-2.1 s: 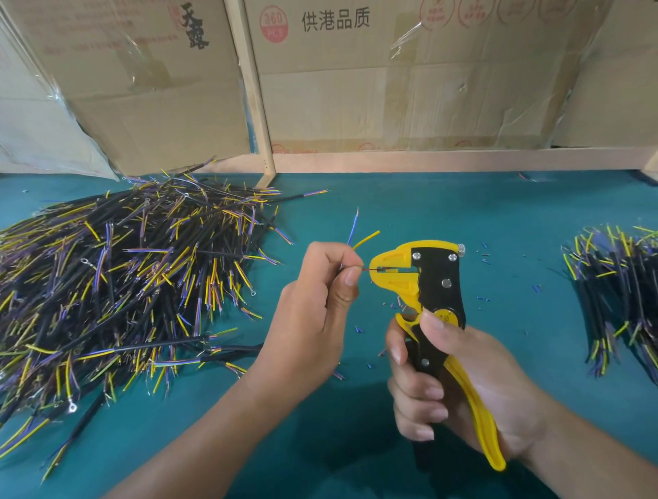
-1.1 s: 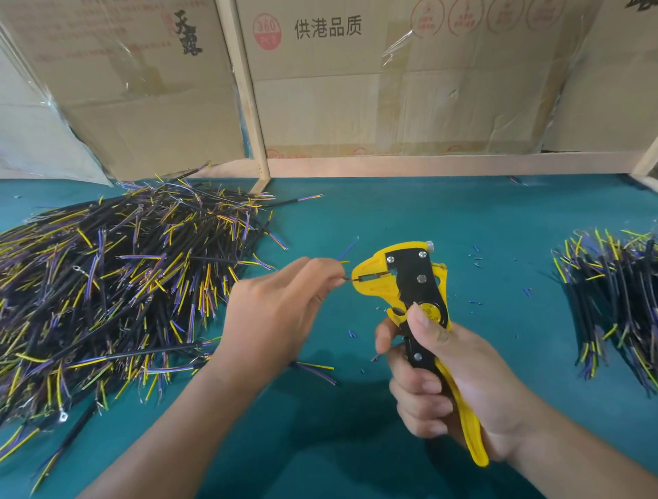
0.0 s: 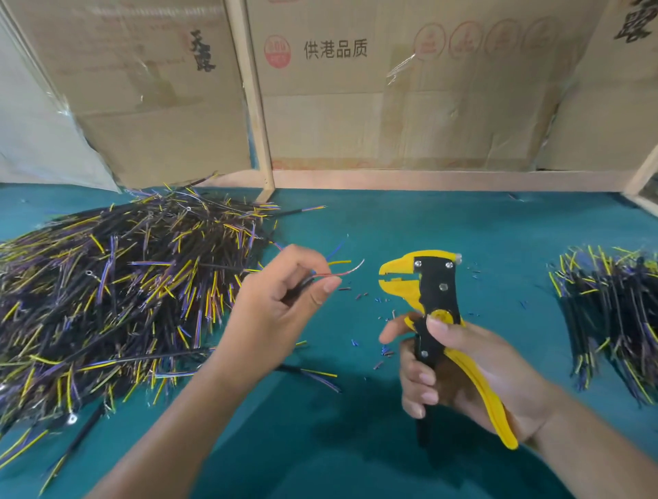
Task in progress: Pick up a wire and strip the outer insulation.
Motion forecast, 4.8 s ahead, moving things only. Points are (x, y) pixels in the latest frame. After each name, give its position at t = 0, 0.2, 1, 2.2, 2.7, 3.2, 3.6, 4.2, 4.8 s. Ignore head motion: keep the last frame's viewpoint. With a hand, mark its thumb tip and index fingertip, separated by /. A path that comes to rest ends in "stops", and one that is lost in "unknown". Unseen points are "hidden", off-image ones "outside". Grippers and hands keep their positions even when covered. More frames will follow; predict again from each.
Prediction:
yellow and black wire stripper: (440, 323) (438, 324) (424, 328) (427, 338) (423, 341) (422, 342) (429, 332) (441, 319) (456, 322)
short black cable with colored leads: (293, 293) (303, 299) (319, 320) (336, 330) (337, 332) (334, 337) (335, 338) (335, 286) (338, 282)
left hand: (334, 275)/(325, 278) (334, 274)/(340, 259) (325, 261)/(342, 281) (346, 281)/(346, 321) (350, 284)/(348, 323) (350, 284)/(346, 323) (350, 279)/(348, 321) (347, 278)/(330, 320) (351, 282)/(327, 324)
right hand: (421, 331)/(379, 347) (417, 328)/(377, 347) (401, 332)/(365, 346) (402, 344)/(370, 366) (403, 348)/(370, 368) (404, 347)/(369, 371) (415, 329)/(376, 365) (442, 326)/(395, 359) (431, 340)/(392, 351)

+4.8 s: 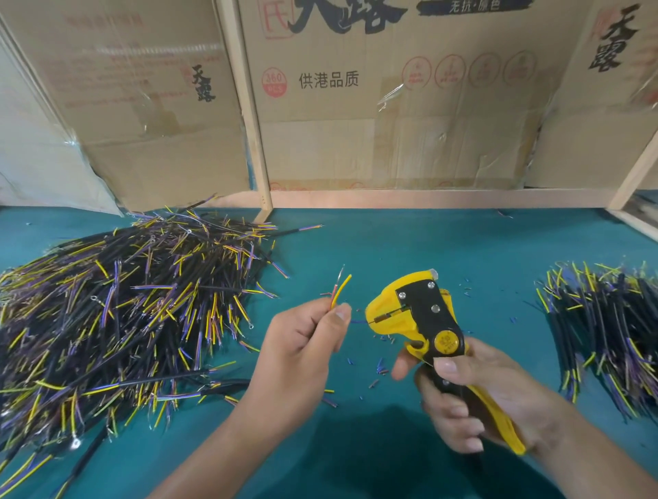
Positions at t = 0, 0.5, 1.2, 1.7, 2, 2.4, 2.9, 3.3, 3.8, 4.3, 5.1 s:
yellow and black wire stripper: (444, 343) (440, 335) (422, 329) stops
short black cable with colored leads: (332, 307) (306, 294) (317, 350) (326, 353) (377, 355) (519, 268) hidden hidden hidden hidden hidden
short black cable with colored leads: (231, 386) (231, 386) (231, 386) (231, 386) (231, 386) (231, 386) (231, 386) (231, 386) (294, 312) (328, 306) (328, 309)
left hand: (344, 307)/(322, 347) (320, 292)/(307, 326) (340, 302)/(353, 340) (348, 304)/(365, 335) (387, 318)/(414, 325) (520, 230)/(514, 245) (403, 220)/(416, 228) (280, 370)/(266, 360) (297, 303)/(282, 319) (322, 285)/(320, 301) (320, 296)/(334, 280)
right hand: (421, 360)/(385, 371) (421, 351)/(376, 345) (415, 325)/(368, 336) (416, 316)/(370, 336) (410, 311)/(399, 339) unknown

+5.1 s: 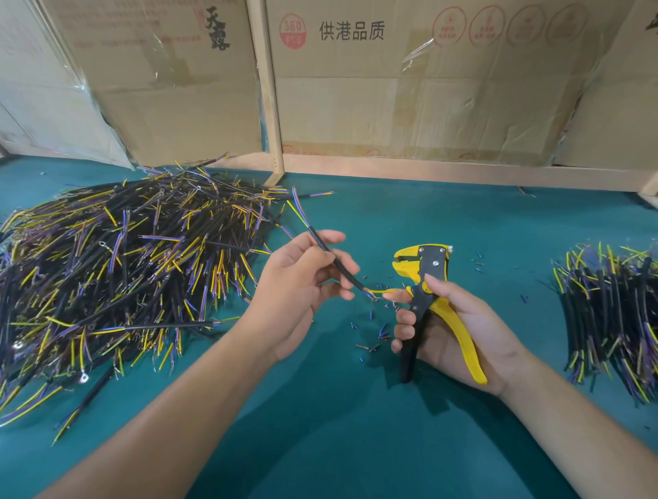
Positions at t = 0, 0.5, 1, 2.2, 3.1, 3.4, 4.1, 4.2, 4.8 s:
short black cable with colored leads: (334, 260) (342, 256) (349, 263) (355, 266) (364, 305) (366, 307) (364, 313) stops
left hand: (326, 257)/(342, 241) (341, 259)/(349, 240) (352, 270)/(359, 253) (360, 275)/(359, 241) (391, 303)/(388, 319) (391, 305)/(384, 315) (405, 307)/(389, 324) (397, 303)/(389, 325) (397, 324)/(384, 325)
right hand: (417, 276)/(382, 298) (408, 295)/(392, 303) (394, 310)/(391, 304) (393, 313)/(389, 302) stops

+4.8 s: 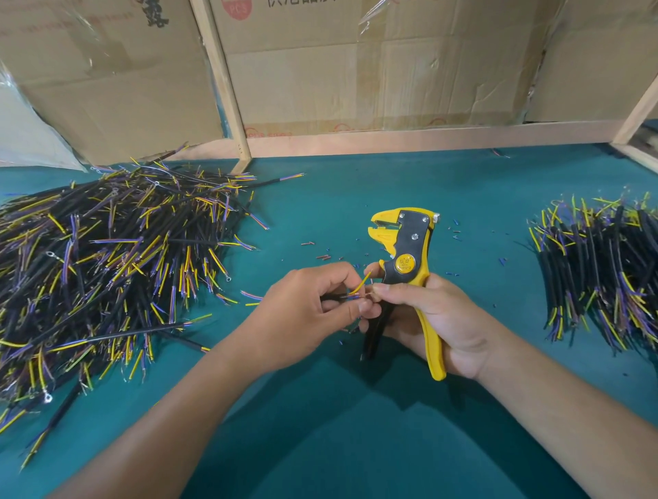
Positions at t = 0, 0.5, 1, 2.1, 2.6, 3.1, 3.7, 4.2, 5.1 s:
yellow and black wire stripper: (405, 268) (405, 268) (409, 266) (411, 264) (409, 263) (391, 290) (391, 293) stops
short black cable with colored leads: (329, 297) (340, 296) (338, 288) (342, 299) (312, 281) (303, 267) (305, 270) (309, 267) (314, 271)
left hand: (372, 302)/(360, 305) (341, 291)/(333, 291) (354, 299)/(372, 280) (372, 295)/(355, 311) (334, 277)/(319, 284) (325, 263)/(312, 268) (323, 265)/(313, 268) (318, 265)/(310, 267) (321, 271)/(315, 272)
right hand: (366, 295)/(360, 278) (364, 296)/(359, 277) (368, 289)/(358, 270) (376, 288)/(355, 267) (386, 282)/(360, 283) (371, 319)/(350, 322) (372, 320)/(349, 324) (370, 324)/(345, 332) (362, 313)/(349, 334)

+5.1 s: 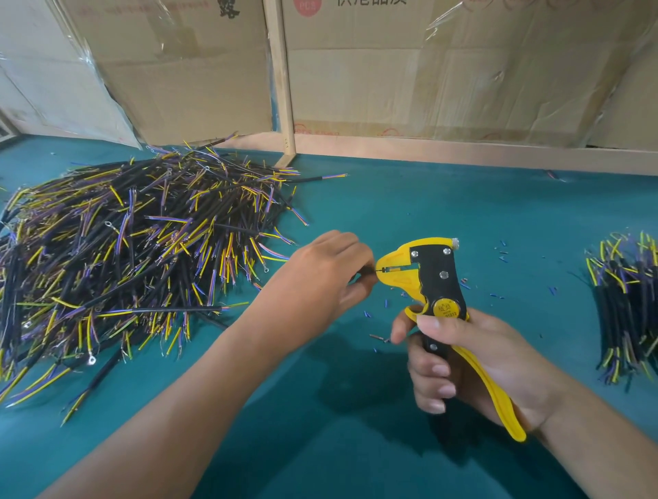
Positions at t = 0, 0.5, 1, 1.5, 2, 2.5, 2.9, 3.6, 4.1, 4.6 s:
yellow and black wire stripper: (445, 312) (453, 304) (528, 259) (446, 301) (446, 306) (449, 311) (452, 309) (464, 297) (488, 283) (443, 309)
short black cable with colored leads: (358, 274) (357, 283) (308, 248) (342, 262) (352, 271) (356, 277) (358, 275) (352, 267) (330, 246) (352, 265)
left hand: (365, 274)/(359, 275) (379, 277)/(356, 282) (342, 254)/(330, 258) (370, 263)/(371, 269) (381, 271)/(375, 283) (384, 276)/(368, 292) (383, 269)/(360, 293) (378, 253)/(370, 270) (354, 234)/(349, 247) (377, 255)/(368, 256)
right hand: (413, 324)/(392, 343) (432, 312)/(402, 336) (493, 256)/(467, 278) (421, 310)/(381, 317) (426, 316)/(378, 320) (426, 321)/(375, 329) (428, 309)/(376, 329) (447, 283)/(392, 317) (472, 267)/(406, 289) (423, 315)/(371, 316)

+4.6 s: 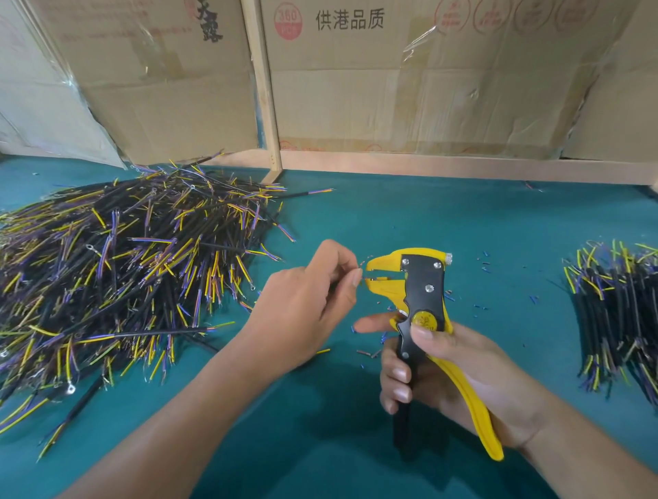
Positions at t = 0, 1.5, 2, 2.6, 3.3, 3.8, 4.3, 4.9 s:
yellow and black wire stripper: (424, 325) (415, 324) (414, 326) (415, 327) (429, 330) (461, 307) (434, 319) (443, 314)
short black cable with colored leads: (335, 283) (344, 270) (346, 272) (349, 276) (348, 277) (325, 263) (380, 306) (388, 313)
left hand: (359, 273)/(350, 274) (356, 270)/(345, 268) (358, 271)/(346, 270) (361, 270)/(350, 268) (360, 272)/(354, 272) (342, 260)/(338, 266) (387, 299)/(379, 296) (394, 311)/(388, 308)
right hand: (403, 333)/(355, 333) (400, 331)/(356, 319) (399, 332)/(357, 322) (402, 334)/(357, 323) (403, 328)/(354, 331) (440, 302)/(379, 306) (396, 319)/(392, 343) (399, 318)/(393, 325)

